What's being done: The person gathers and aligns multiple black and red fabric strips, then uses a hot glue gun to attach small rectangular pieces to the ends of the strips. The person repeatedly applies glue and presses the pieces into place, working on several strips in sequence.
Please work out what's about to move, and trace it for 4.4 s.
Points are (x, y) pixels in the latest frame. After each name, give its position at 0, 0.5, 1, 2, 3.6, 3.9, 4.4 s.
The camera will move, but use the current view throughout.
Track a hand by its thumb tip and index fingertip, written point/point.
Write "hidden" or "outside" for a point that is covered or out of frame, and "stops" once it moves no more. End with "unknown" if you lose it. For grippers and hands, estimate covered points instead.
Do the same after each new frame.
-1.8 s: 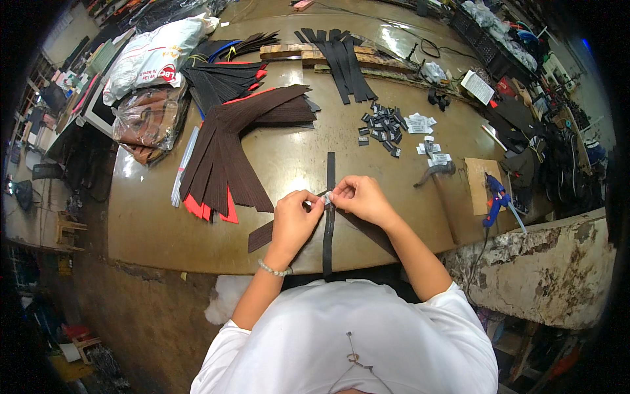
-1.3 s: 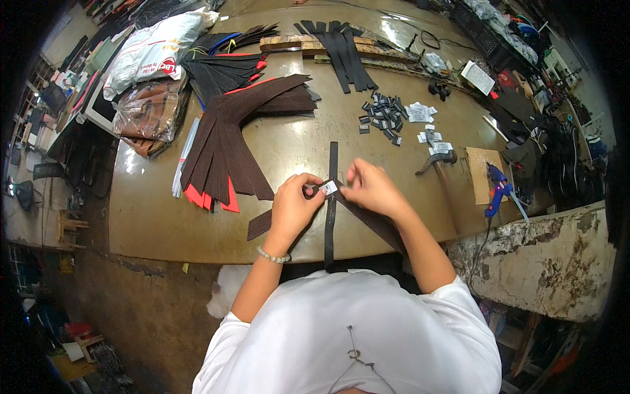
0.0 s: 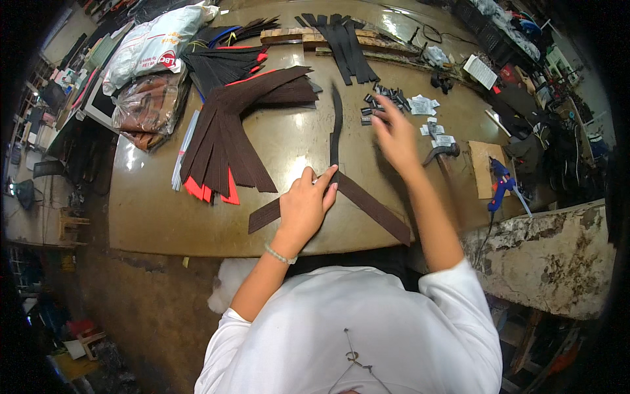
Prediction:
brown and black Y-shaped strap: (335, 175) (332, 177) (334, 180) (151, 188) stops
claw hammer: (443, 167) (354, 182) (422, 178) (452, 178) (448, 174) stops
blue hot glue gun: (502, 182) (502, 182) (502, 182) (502, 182) (502, 182) (502, 182) (489, 155)
small white-faced label: (326, 181) (325, 178) (328, 181) (149, 193) stops
left hand: (334, 187)/(335, 168) (304, 177)/(308, 167) (336, 186)/(324, 178) (255, 103)/(251, 95) (325, 249)/(325, 238) (325, 253)/(325, 242) (328, 254)/(326, 244)
right hand: (375, 119)/(377, 99) (360, 187)/(368, 186) (424, 177)/(428, 180) (449, 184)/(460, 185) (322, 108)/(330, 99) (415, 144)/(421, 143) (477, 162)/(487, 157)

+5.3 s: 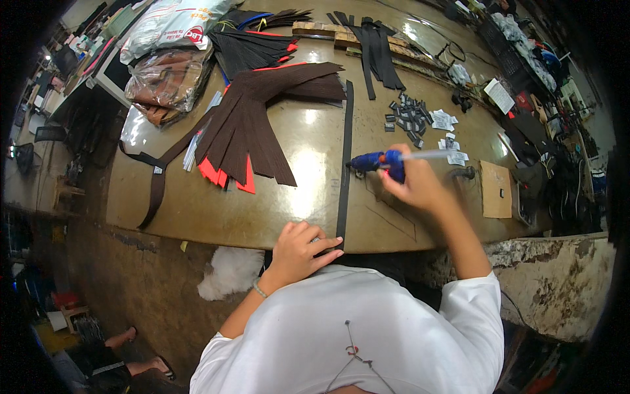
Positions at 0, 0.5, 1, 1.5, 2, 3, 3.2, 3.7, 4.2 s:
blue hot glue gun: (382, 163) (503, 179) (503, 188) (503, 188) (503, 188) (503, 188) (503, 188) (515, 187) (415, 166)
brown V-shaped fabric strap: hidden hidden (254, 99) (357, 119) (347, 172) (345, 179) (346, 179) (346, 183) (343, 175)
left hand: (340, 253)/(337, 242) (262, 114)/(249, 110) (260, 106)/(247, 98) (343, 114)/(342, 99) (337, 172)/(327, 167) (333, 184)/(344, 175) (334, 186)/(344, 178) (338, 189)/(342, 175) (336, 184)/(335, 168)
right hand: (382, 179)/(387, 156) (499, 178)/(506, 183) (482, 201)/(486, 203) (368, 135)/(373, 114) (356, 173)/(355, 170) (361, 187)/(380, 182) (457, 196)/(464, 209) (507, 184)/(517, 188) (414, 174)/(422, 157)

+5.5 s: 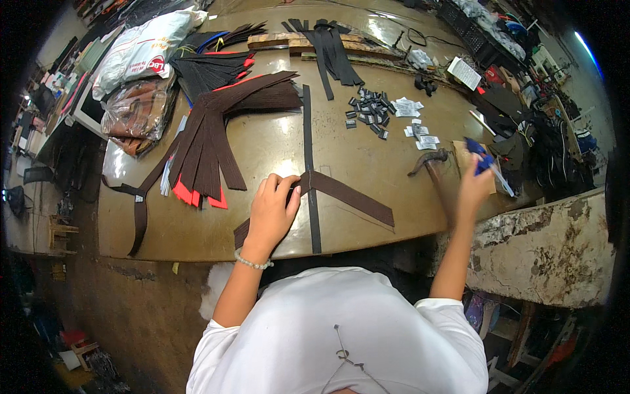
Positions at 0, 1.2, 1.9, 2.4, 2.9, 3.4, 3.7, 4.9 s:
blue hot glue gun: (479, 157) (486, 178) stops
long black fabric strip: (309, 170) (309, 170) (309, 170) (309, 170) (308, 181) (309, 171) (309, 169) (309, 150)
brown V-shaped fabric strap: (310, 180) (312, 184) (310, 191) stops
small dark folded label: hidden (312, 192) (296, 191) (300, 192) (303, 193) hidden hidden (306, 193)
left hand: (298, 191)/(296, 181) (313, 196)/(309, 189) (290, 192)/(284, 195) (304, 192)/(296, 183) (301, 195)/(301, 187) (302, 196)/(302, 188) (304, 197)/(302, 189) (302, 195)/(303, 182)
right hand: (470, 155)/(478, 162) (324, 192)/(315, 181) (330, 208)/(332, 199) (331, 207)/(332, 199) (316, 252)/(307, 232) (311, 179)/(313, 177) (309, 179)/(311, 175) (332, 211)/(315, 194)

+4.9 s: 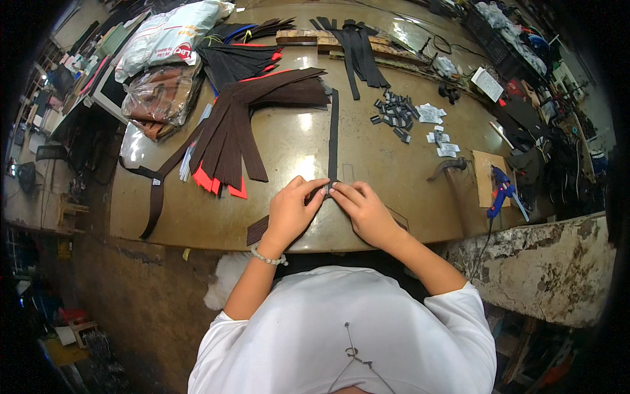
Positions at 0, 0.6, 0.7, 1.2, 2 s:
claw hammer: (451, 179) (432, 177) (378, 183) (371, 185) (449, 176)
long black fabric strip: (334, 148) (345, 136) (345, 136) (345, 136) (330, 164)
brown V-shaped fabric strap: (332, 190) (342, 182) (342, 183) (342, 184) (330, 179)
left hand: (322, 191)/(324, 178) (322, 196)/(321, 186) (322, 196)/(321, 186) (326, 198)/(320, 185) (350, 199)/(346, 201)
right hand: (351, 209)/(335, 191) (421, 180)/(421, 179) (370, 185)/(377, 186) (370, 191)/(379, 192) (337, 166)/(335, 169)

